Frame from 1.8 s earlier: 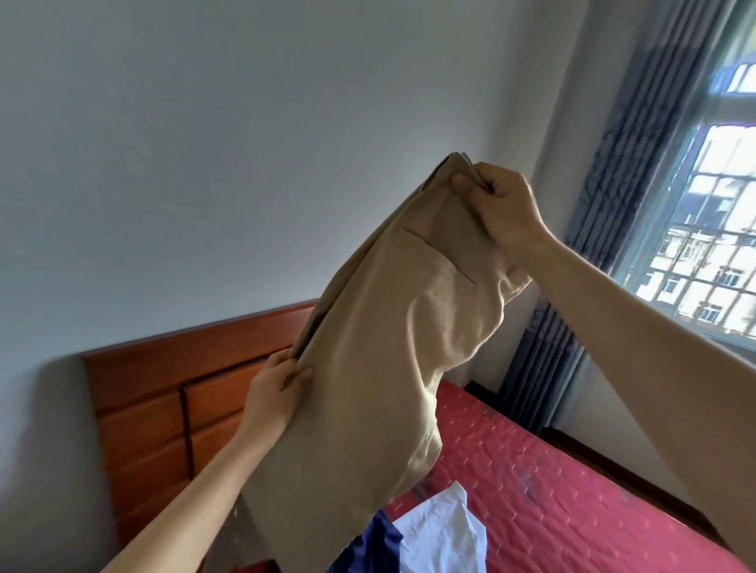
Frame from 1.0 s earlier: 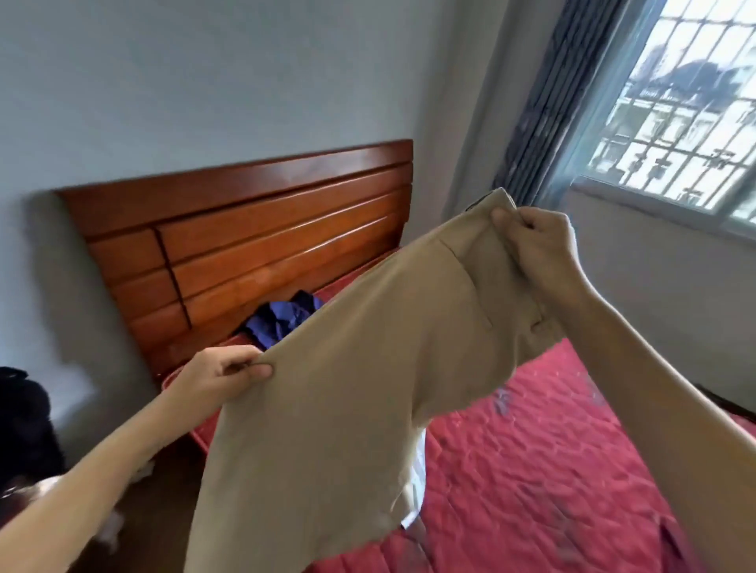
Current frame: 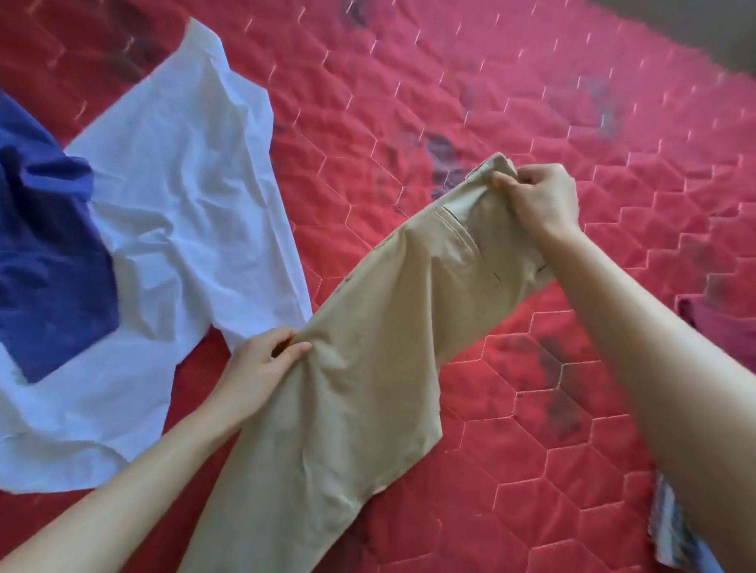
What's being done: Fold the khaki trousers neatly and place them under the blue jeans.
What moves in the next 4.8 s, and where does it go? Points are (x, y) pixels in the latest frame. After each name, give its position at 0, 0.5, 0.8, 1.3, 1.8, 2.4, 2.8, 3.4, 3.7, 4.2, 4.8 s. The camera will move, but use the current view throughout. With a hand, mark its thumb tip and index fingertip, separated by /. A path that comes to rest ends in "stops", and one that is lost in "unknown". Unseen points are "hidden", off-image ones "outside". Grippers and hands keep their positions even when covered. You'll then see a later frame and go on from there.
khaki trousers: (360, 396) (380, 318) (380, 335) (373, 337) (367, 345) (376, 348) (389, 338) (405, 317) (397, 327) (360, 350) (336, 384)
left hand: (309, 345)/(301, 363) (327, 269)/(321, 271) (321, 264)/(317, 270) (323, 261)/(318, 268) (321, 264)/(319, 263) (371, 314)/(367, 280) (401, 265)/(403, 233) (402, 250)/(404, 221) (402, 251)/(404, 222) (351, 296)/(354, 264) (254, 474)/(230, 442)
right hand: (495, 175)/(512, 205) (457, 213)/(474, 193) (468, 320)/(477, 294) (446, 352)/(456, 325) (466, 358)/(464, 350) (433, 308)/(450, 282) (464, 236)/(479, 214) (426, 195)/(432, 171) (483, 196)/(500, 181) (429, 341)/(449, 315) (300, 520)/(339, 486)

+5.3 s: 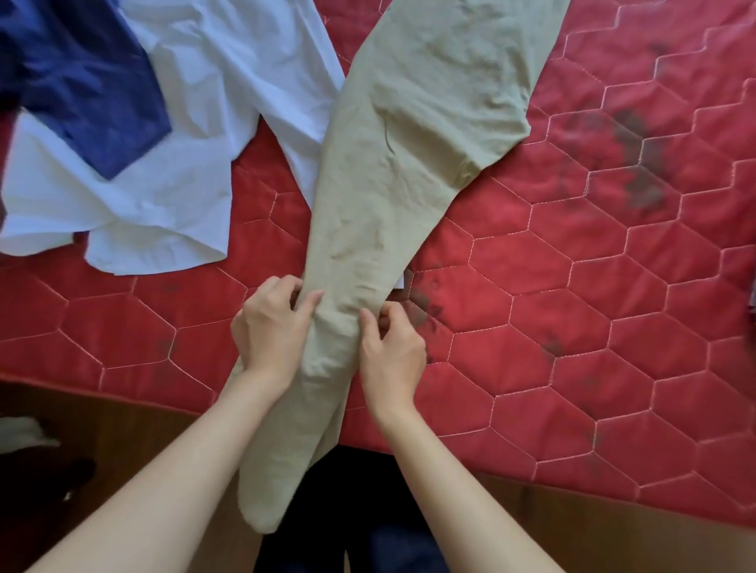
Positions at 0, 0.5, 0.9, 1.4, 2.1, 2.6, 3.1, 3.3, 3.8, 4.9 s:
khaki trousers: (384, 183) (458, 215) (462, 214) (456, 230) (347, 211) (305, 246) (334, 243) (359, 234) (385, 215) (239, 264)
left hand: (314, 288)/(300, 295) (392, 339)/(381, 293) (399, 340)/(380, 312) (390, 372)/(392, 348) (201, 351)/(206, 336) (165, 361)/(167, 351) (163, 380)/(172, 353) (282, 390)/(291, 352) (428, 371)/(407, 351) (129, 357)/(130, 353)
right hand: (367, 308)/(370, 313) (590, 302)/(593, 296) (430, 371)/(479, 333) (414, 401)/(445, 364) (416, 387)/(445, 366) (255, 409)/(259, 421) (302, 448)/(315, 438) (386, 428)/(415, 412) (499, 396)/(527, 391) (221, 467)/(218, 474)

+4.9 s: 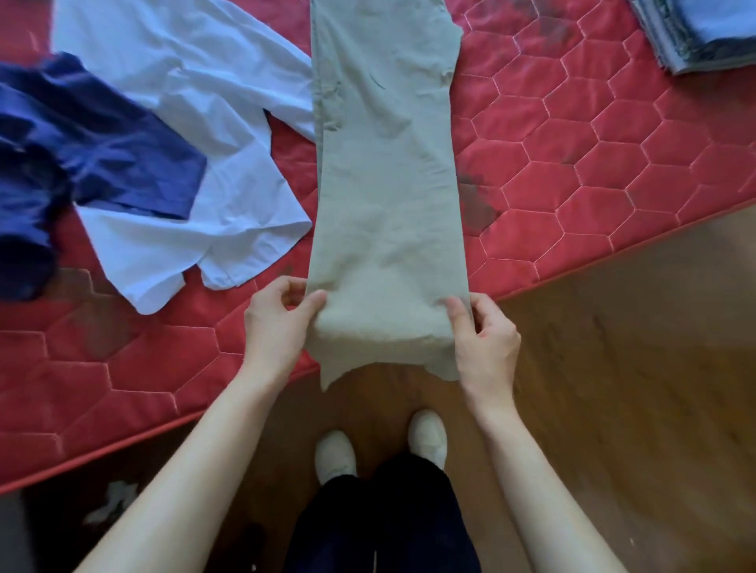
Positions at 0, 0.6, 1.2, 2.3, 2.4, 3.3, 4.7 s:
khaki trousers: (384, 154) (379, 182) (378, 169) (373, 163) (375, 156) (382, 93) (380, 67)
left hand: (323, 294)/(321, 291) (325, 288)/(323, 285) (323, 262)/(314, 255) (362, 176)/(353, 146) (354, 178)/(338, 152) (367, 68)/(357, 46) outside
right hand: (449, 300)/(446, 314) (435, 298)/(434, 304) (430, 276)/(444, 269) (380, 165)/(387, 139) (401, 174)/(415, 149) (400, 73)/(404, 47) outside

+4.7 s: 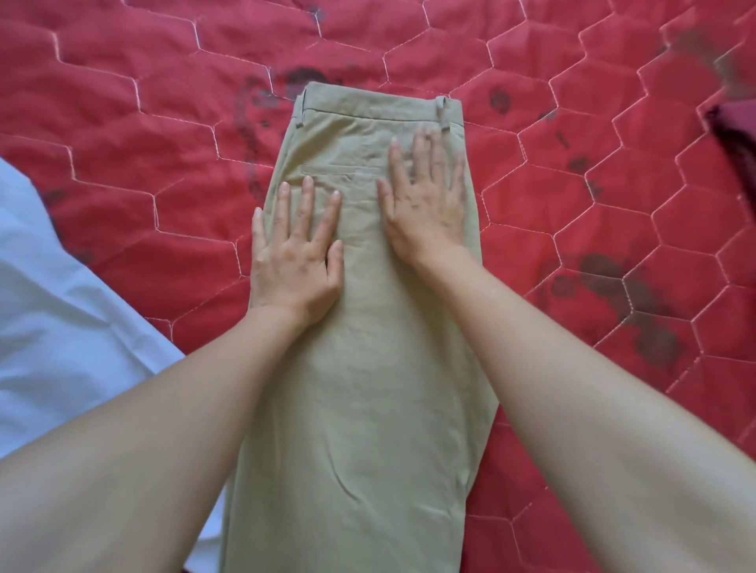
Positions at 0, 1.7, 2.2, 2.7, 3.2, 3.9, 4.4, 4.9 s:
khaki trousers: (366, 366) outside outside outside outside outside outside outside
left hand: (335, 244)/(330, 193) outside unknown
right hand: (383, 179)/(398, 139) outside outside outside outside outside outside outside

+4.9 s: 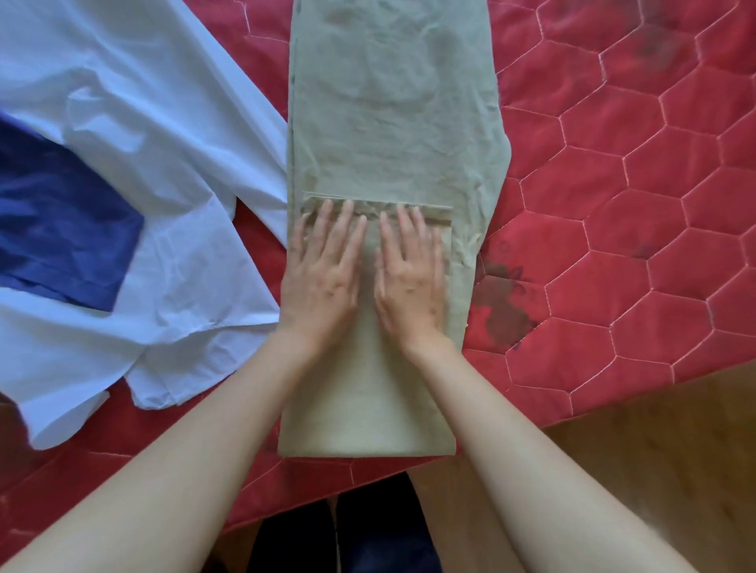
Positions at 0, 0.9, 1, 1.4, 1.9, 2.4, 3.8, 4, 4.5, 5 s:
khaki trousers: (384, 213) (380, 284) (380, 282) (378, 280) (375, 287) (368, 272) (394, 124) (390, 128) (392, 147) (386, 119)
left hand: (348, 261)/(354, 221) (343, 390)/(339, 341) (344, 391)/(341, 341) (339, 425)/(341, 370) (298, 426)/(317, 402) (263, 453)/(270, 440) outside outside (363, 7)/outside (314, 136)/(301, 92)
right hand: (385, 251)/(389, 214) (361, 384)/(374, 344) (402, 386)/(419, 347) (371, 424)/(389, 377) (433, 427)/(420, 412) (492, 462)/(487, 449) outside outside outside (442, 123)/(458, 82)

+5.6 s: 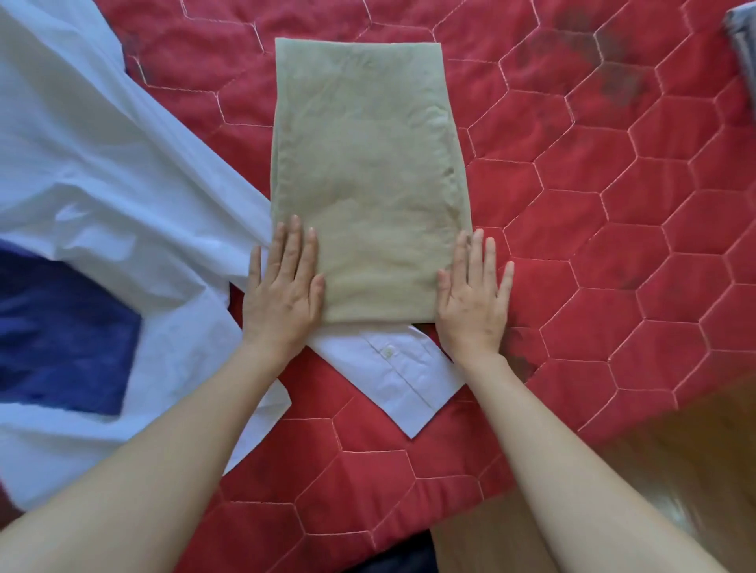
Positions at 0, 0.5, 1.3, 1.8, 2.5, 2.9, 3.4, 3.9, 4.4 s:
khaki trousers: (369, 183) (367, 198) (414, 193) (462, 179) (460, 175) (465, 182) (459, 181) (463, 178) (526, 167)
left hand: (318, 274)/(306, 233) (369, 132)/(369, 85) (358, 106)/(346, 52) (414, 209)/(410, 164) (467, 183)/(472, 143) (367, 148)/(345, 108) (394, 217)/(371, 177) (381, 187)/(343, 133) (423, 161)/(411, 102)
right hand: (446, 270)/(465, 239) (440, 225)/(468, 196) (495, 154)/(493, 118) (439, 151)/(443, 115) (472, 171)/(474, 129) (582, 139)/(604, 111) (524, 203)/(541, 166) (554, 176)/(581, 133) (638, 157)/(660, 113)

